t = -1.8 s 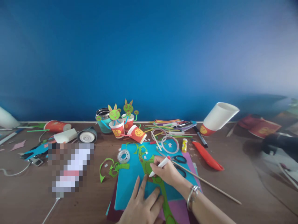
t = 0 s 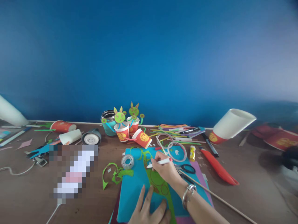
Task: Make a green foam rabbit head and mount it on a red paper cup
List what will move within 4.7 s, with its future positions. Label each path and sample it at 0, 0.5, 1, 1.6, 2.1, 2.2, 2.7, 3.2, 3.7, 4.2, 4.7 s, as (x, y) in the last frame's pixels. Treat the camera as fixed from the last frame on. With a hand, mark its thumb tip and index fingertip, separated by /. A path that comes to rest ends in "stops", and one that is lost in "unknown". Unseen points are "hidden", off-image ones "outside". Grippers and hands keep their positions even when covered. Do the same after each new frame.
white marker with red end: (160, 163) (159, 162) (159, 162) (160, 163) (160, 163) (160, 163) (160, 162) (168, 157) (192, 147) (199, 149) (193, 156)
short white straw: (161, 145) (161, 145) (161, 145) (161, 145) (161, 145) (161, 145) (161, 145) (161, 145) (161, 145) (163, 151) (159, 159)
left hand: (166, 213)/(168, 212) (167, 213)/(168, 212) (166, 214)/(168, 212) (167, 214)/(168, 213) (167, 214)/(168, 212) (167, 214)/(168, 212) (166, 215)/(168, 213) (164, 213)/(166, 208) (156, 162)/(159, 160) (161, 151)/(166, 147) (172, 163)/(174, 156)
right hand: (152, 160)/(156, 166) (152, 158)/(156, 165) (151, 158)/(156, 165) (153, 160)/(158, 165) (153, 160)/(158, 165) (153, 160)/(158, 165) (152, 159)/(157, 165) (162, 150)/(166, 157) (188, 140)/(184, 143) (194, 139)/(195, 152) (185, 143)/(187, 158)

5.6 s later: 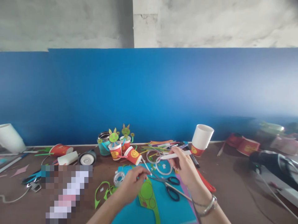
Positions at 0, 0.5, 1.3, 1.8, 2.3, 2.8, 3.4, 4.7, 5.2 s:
white marker with red end: (174, 156) (173, 156) (172, 157) (152, 181) (150, 190) (149, 191) (150, 190) (165, 182) (164, 178)
green foam piece with drawn outlines: (148, 196) (149, 202) (146, 201) (136, 200) (135, 202) (134, 203) (134, 203) hidden (130, 201)
left hand: (146, 176)/(151, 176) (158, 220)/(151, 196) (150, 203)/(142, 196) (136, 211)/(133, 194) stops
right hand: (171, 147)/(172, 158) (171, 147)/(171, 157) (169, 148)/(169, 159) (147, 173)/(149, 180) (143, 185)/(146, 191) (142, 187)/(146, 192) (143, 186)/(147, 191) (155, 172)/(157, 178) (156, 169)/(156, 176)

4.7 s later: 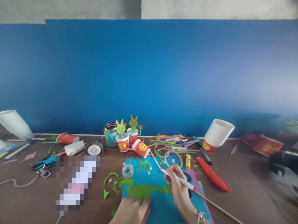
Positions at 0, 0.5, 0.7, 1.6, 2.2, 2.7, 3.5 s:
white marker with red end: (178, 179) (177, 175) (176, 174) (173, 184) stops
green foam piece with drawn outlines: hidden (139, 193) (134, 195) (131, 199) stops
right hand: (167, 168)/(170, 175) (169, 165)/(168, 172) (165, 168)/(168, 174) (163, 178)/(169, 185) (163, 179)/(169, 186) (163, 179)/(168, 186) (164, 176)/(171, 184)

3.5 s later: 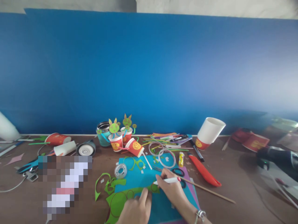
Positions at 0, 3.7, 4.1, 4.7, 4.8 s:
white marker with red end: (167, 181) (155, 181) (156, 180) stops
green foam piece with drawn outlines: (123, 198) hidden (148, 194) stops
right hand: (157, 174)/(164, 182) (146, 178)/(152, 185) (149, 176)/(154, 183) (151, 178)/(156, 182) (151, 178)/(156, 183)

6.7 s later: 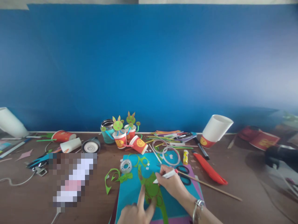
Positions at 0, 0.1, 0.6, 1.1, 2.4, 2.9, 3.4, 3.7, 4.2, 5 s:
left hand: (143, 207)/(155, 198) (143, 206)/(154, 198) (141, 206)/(154, 198) (142, 207)/(154, 198) (139, 206)/(152, 192) stops

